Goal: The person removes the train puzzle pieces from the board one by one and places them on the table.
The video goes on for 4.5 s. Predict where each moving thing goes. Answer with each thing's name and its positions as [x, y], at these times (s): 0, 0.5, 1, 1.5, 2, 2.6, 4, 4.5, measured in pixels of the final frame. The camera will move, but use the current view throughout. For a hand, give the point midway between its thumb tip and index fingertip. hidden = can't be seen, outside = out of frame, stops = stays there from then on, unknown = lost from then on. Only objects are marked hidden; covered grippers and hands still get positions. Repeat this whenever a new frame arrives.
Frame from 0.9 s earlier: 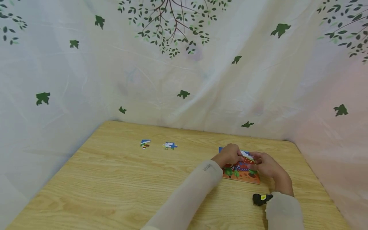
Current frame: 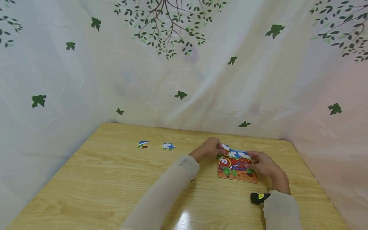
white cloud and red puzzle piece: [225, 149] [211, 147] [194, 146] [184, 146] [182, 147] [185, 148] stops
left hand: [224, 151] [209, 149] [193, 149] [182, 149] [180, 149] [183, 151] [211, 152] [222, 158]

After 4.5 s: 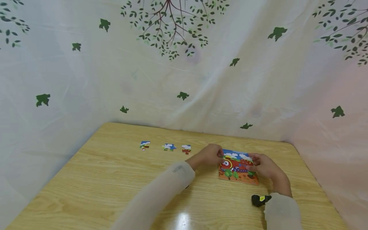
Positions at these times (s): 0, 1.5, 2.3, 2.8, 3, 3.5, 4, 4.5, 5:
train face puzzle piece: [226, 164] [226, 164] [228, 166] [228, 164] [229, 164] [227, 164] [225, 161] [211, 154] [192, 152]
left hand: [224, 159] [229, 163] [230, 164] [230, 163] [230, 163] [230, 161] [225, 157] [213, 150] [193, 147]

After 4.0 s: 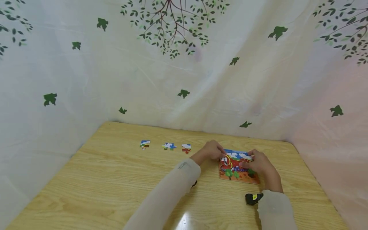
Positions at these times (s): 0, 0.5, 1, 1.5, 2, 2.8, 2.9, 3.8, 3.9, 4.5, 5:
train face puzzle piece: [225, 160] [211, 152] [192, 150] [176, 153] [163, 158] [144, 161] stops
left hand: [225, 156] [213, 148] [193, 146] [177, 149] [164, 154] [146, 156] [145, 156] [151, 153] [154, 152] [177, 152] [198, 153]

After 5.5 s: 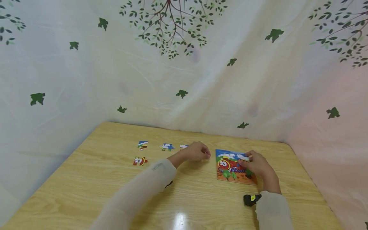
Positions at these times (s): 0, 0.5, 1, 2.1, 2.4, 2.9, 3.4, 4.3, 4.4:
left hand: [210, 157] [220, 158] [228, 159] [233, 165] [232, 165] [232, 166] [232, 166] [231, 165] [231, 164]

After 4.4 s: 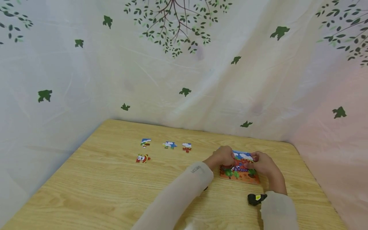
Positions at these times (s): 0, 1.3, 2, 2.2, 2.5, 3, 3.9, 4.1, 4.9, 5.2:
red and purple train body puzzle piece: [239, 165] [236, 164] [230, 160] [226, 160] [220, 158] [206, 156] [182, 160] [177, 160] [163, 160] [163, 161]
left hand: [234, 163] [235, 161] [229, 156] [225, 155] [218, 154] [205, 153] [181, 156] [177, 157] [162, 157] [162, 157]

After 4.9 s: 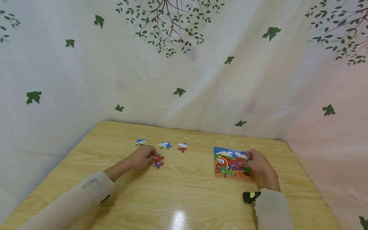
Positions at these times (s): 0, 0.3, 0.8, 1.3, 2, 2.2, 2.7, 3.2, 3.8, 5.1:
left hand: [157, 158] [157, 158] [160, 157] [175, 155] [202, 155] [209, 156] [225, 159] [234, 158] [236, 161] [234, 163]

